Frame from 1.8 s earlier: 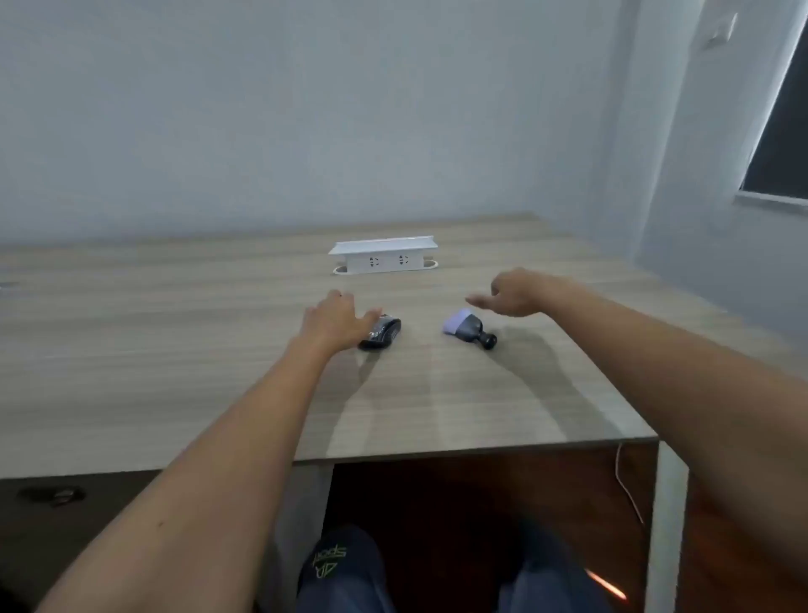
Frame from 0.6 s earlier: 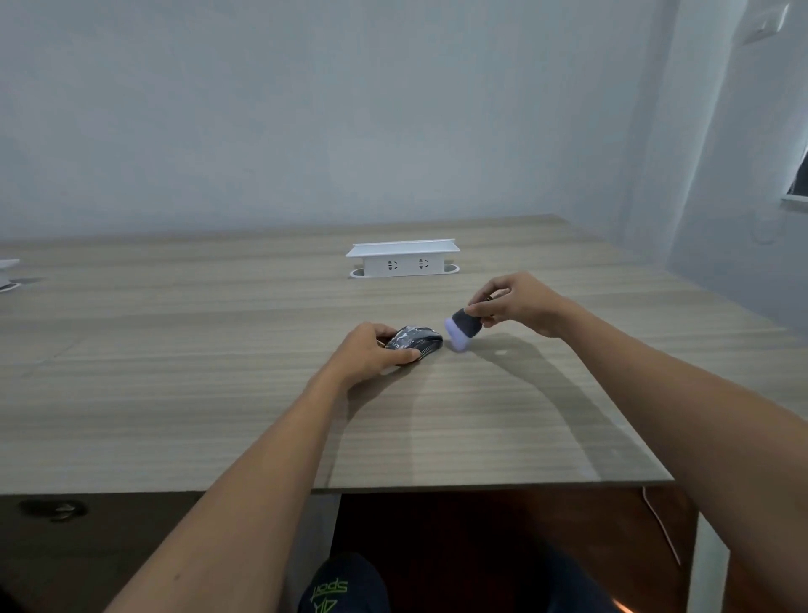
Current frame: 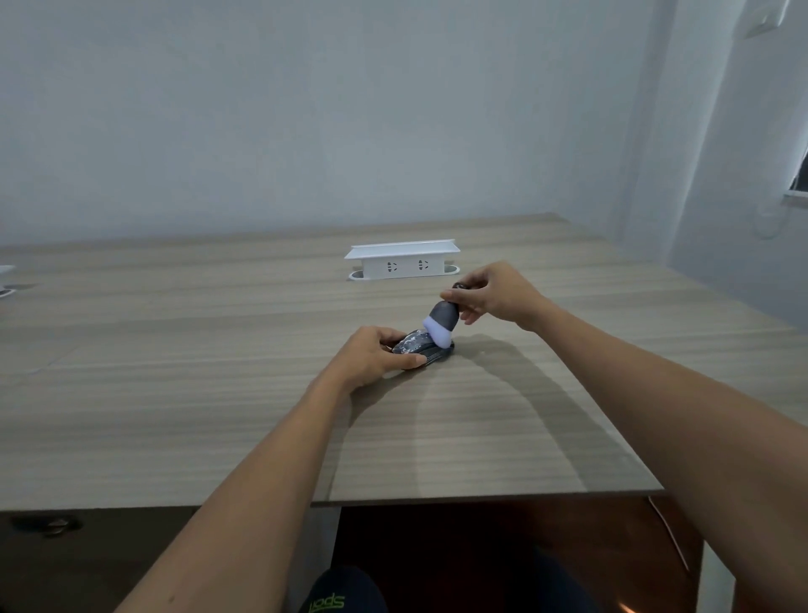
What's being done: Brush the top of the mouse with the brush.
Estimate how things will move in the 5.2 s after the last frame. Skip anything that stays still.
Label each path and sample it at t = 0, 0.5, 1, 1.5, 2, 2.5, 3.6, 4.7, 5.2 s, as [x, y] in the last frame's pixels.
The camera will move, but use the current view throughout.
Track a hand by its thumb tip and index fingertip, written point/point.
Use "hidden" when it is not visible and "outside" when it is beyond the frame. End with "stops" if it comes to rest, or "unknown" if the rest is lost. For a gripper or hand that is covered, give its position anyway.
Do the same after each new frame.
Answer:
dark-handled brush with lavender bristles: [444, 316] [455, 302] [452, 314] [457, 312] [455, 313] [453, 310] [442, 308] stops
right hand: [445, 295]/[453, 301] [454, 281]/[463, 291] [456, 291]/[459, 299] [461, 292]/[465, 303] [459, 290]/[464, 303] [456, 289]/[461, 298] [444, 287]/[447, 297] [450, 290]/[452, 301] [455, 290]/[458, 299]

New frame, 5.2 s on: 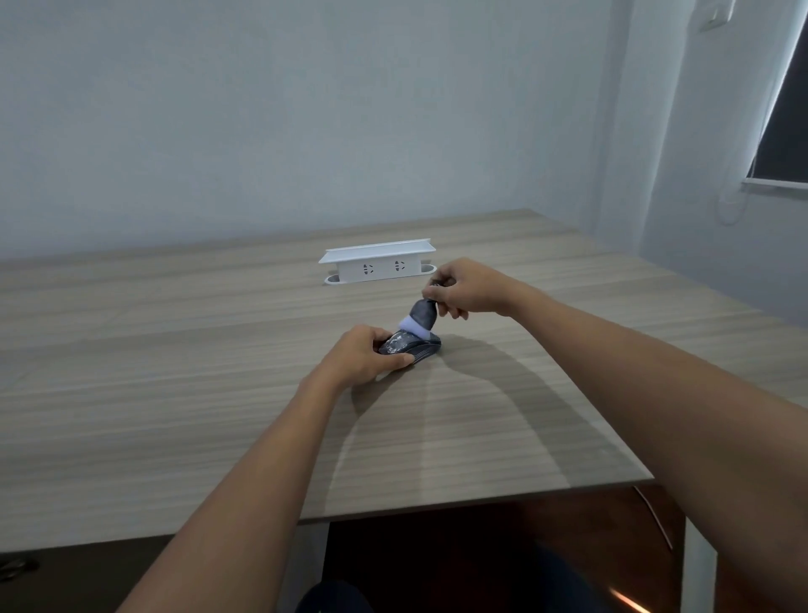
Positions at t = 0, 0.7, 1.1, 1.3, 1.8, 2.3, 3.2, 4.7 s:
dark-handled brush with lavender bristles: [423, 313] [441, 316] [429, 313] [445, 319] [437, 313] [440, 316] [427, 315] [436, 315]
right hand: [430, 291]/[433, 300] [444, 294]/[447, 302] [436, 291]/[438, 300] [446, 298]/[448, 306] [439, 292]/[441, 299] [441, 296]/[445, 303] [430, 291]/[434, 301] [438, 292]/[442, 299]

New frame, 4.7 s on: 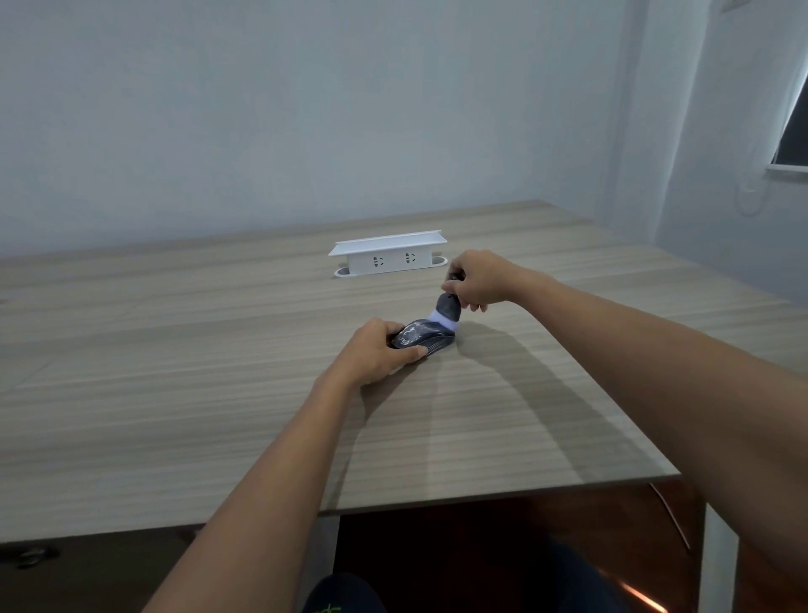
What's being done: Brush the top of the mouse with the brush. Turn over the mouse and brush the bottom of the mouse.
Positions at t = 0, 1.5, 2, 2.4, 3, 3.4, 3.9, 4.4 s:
dark-handled brush with lavender bristles: [448, 307] [449, 306] [437, 304] [438, 304] [439, 304] [449, 304] [460, 309] [463, 321]
right hand: [451, 283]/[455, 291] [454, 284]/[458, 293] [444, 282]/[446, 291] [442, 281]/[444, 290] [440, 282]/[444, 289] [451, 284]/[454, 291] [471, 295]/[474, 301] [481, 312]/[483, 325]

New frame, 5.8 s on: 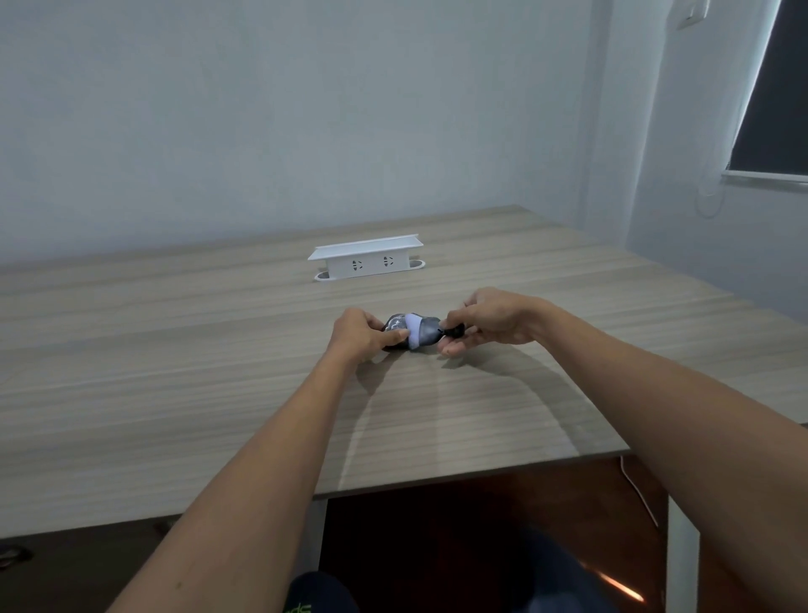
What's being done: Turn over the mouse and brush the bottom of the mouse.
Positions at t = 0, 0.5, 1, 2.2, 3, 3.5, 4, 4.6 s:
dark-handled brush with lavender bristles: [429, 330] [440, 323] [443, 324] [430, 330] [436, 326] [440, 316] [448, 318] [436, 315]
left hand: [407, 334]/[387, 343] [408, 332]/[389, 342] [406, 333]/[386, 344] [407, 333]/[388, 343] [408, 333]/[385, 348] [406, 335]/[393, 345] [388, 337]/[397, 299] [398, 343]/[404, 310]
right hand: [446, 327]/[446, 340] [453, 322]/[455, 333] [455, 323]/[459, 328] [444, 324]/[448, 333] [451, 321]/[453, 328] [454, 307]/[455, 312] [461, 303]/[463, 316] [444, 295]/[444, 306]

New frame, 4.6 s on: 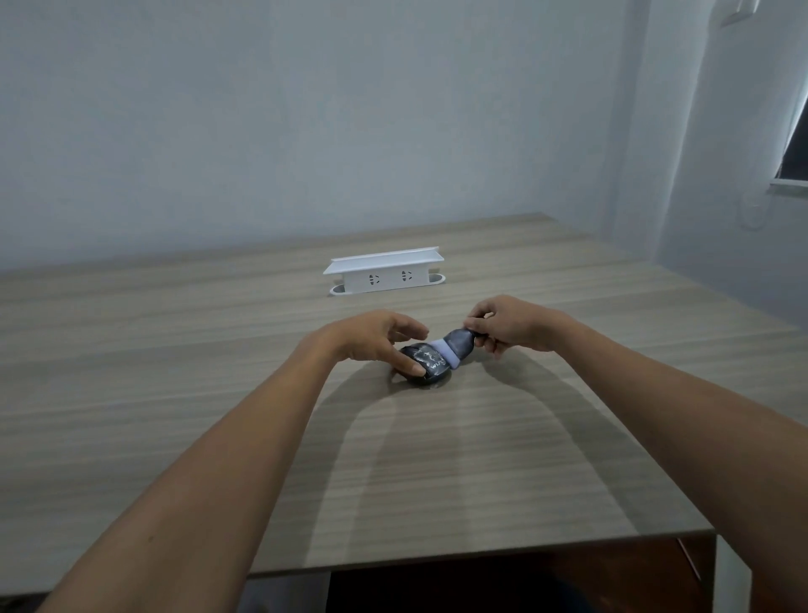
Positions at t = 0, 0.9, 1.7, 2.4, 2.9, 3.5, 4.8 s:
dark-handled brush with lavender bristles: [458, 343] [467, 322] [432, 332] [443, 331] [436, 334] [444, 335] [433, 329]
left hand: [416, 373]/[423, 334] [413, 383]/[414, 362] [426, 383]/[419, 363] stops
right hand: [468, 321]/[467, 332] [469, 302]/[478, 315] [431, 308]/[450, 319] [440, 307]/[452, 319] [438, 310]/[454, 321] [445, 310]/[463, 323] [421, 307]/[448, 314]

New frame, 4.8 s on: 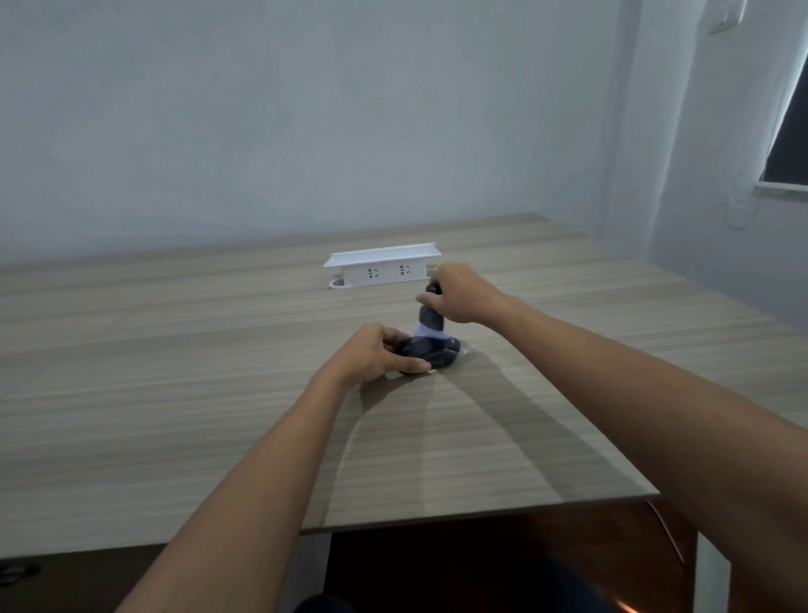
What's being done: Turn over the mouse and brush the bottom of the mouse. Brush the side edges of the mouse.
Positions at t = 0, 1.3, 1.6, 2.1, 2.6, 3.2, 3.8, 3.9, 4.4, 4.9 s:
dark-handled brush with lavender bristles: [432, 316] [443, 319] [425, 325] [431, 332] [446, 332] [466, 325] [454, 340] [450, 351] [442, 354] [451, 347]
left hand: [426, 367]/[421, 349] [425, 368]/[422, 352] [428, 367]/[427, 350] [431, 368]/[422, 354] [435, 367]/[416, 360] [434, 342]/[424, 344] [427, 339]/[417, 343] stops
right hand: [420, 296]/[446, 302] [431, 299]/[454, 306] [421, 300]/[442, 313] [437, 309]/[451, 320] [455, 313]/[465, 327] [481, 316]/[482, 335] [464, 339]/[467, 350] [462, 345]/[468, 357] [453, 347]/[460, 353] [464, 339]/[473, 349]

